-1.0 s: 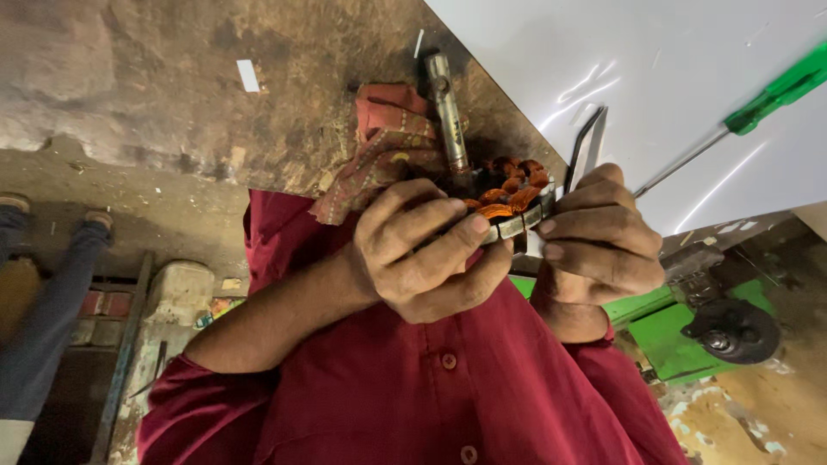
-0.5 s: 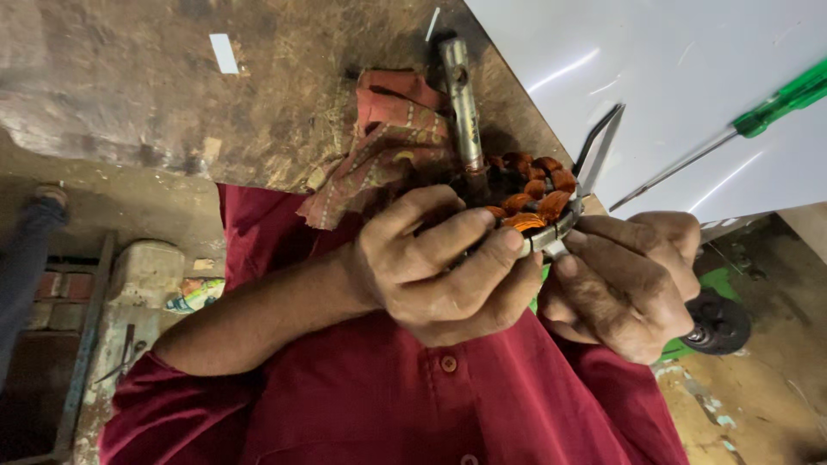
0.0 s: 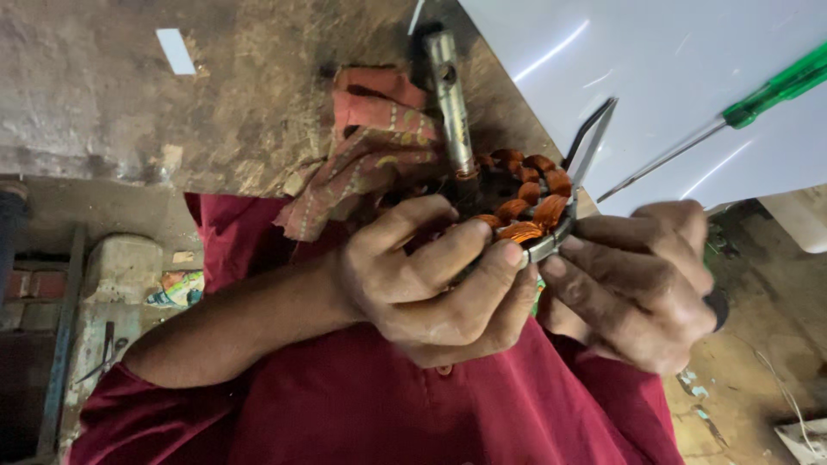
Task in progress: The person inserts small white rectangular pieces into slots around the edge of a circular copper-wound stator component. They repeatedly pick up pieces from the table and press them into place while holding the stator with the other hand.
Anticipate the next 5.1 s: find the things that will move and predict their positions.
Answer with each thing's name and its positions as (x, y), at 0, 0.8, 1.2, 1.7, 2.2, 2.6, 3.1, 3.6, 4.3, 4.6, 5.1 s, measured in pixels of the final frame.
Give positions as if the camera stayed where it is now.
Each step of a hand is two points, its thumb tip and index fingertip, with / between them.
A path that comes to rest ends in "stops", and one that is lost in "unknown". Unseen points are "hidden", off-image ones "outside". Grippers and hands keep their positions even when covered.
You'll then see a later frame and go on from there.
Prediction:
copper-wound stator with shaft: (499, 209) (496, 208) (498, 219) (479, 212) (525, 262) (533, 256) (533, 256) (533, 256) (524, 255) (499, 197) (457, 205)
large glossy white sheet: (659, 84) (659, 84) (659, 84) (659, 84) outside outside outside outside (647, 86) stops
small white rectangular piece: hidden hidden hidden hidden (704, 207) (704, 207) (704, 207) (705, 208) (635, 220) (574, 230) (461, 229)
small white rectangular piece: hidden hidden hidden hidden hidden (684, 335) (661, 294) (684, 252) hidden hidden hidden
left hand: (497, 290)/(516, 265) (493, 275)/(514, 274) (512, 273)/(530, 289) (524, 295)/(552, 286) (588, 344)/(659, 351) (687, 287)/(723, 269) (738, 269)/(753, 254) (711, 275)/(725, 263) (594, 423)/outside (573, 332)/(618, 314) (520, 303)/(579, 271)
right hand: (516, 283)/(546, 271) (558, 253)/(619, 213) (555, 288)/(626, 214) (816, 197)/outside (719, 279)/(742, 271) (719, 332)/(751, 303) (636, 273)/(660, 264) (738, 249)/(765, 251) (720, 308)/(738, 302) (630, 318)/(645, 312) (515, 294)/(543, 279)

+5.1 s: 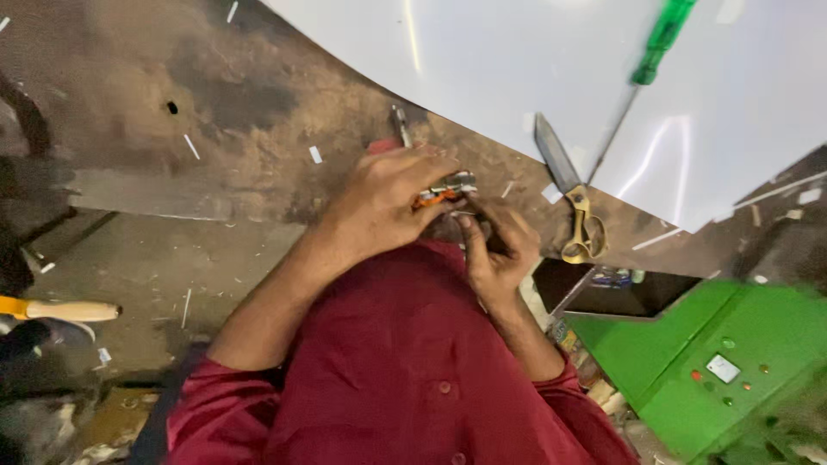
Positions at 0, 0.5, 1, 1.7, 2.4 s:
small white rectangular piece: (463, 214) (473, 215) (474, 234) (485, 228) hidden
left hand: (448, 200)/(456, 163) (435, 206)/(435, 199) (433, 206)/(444, 198) (425, 191)/(435, 191) (415, 197)/(424, 195)
right hand: (465, 212)/(475, 195) (464, 204)/(471, 195) (476, 210)/(477, 206) (465, 202)/(480, 203) (447, 212)/(468, 205)

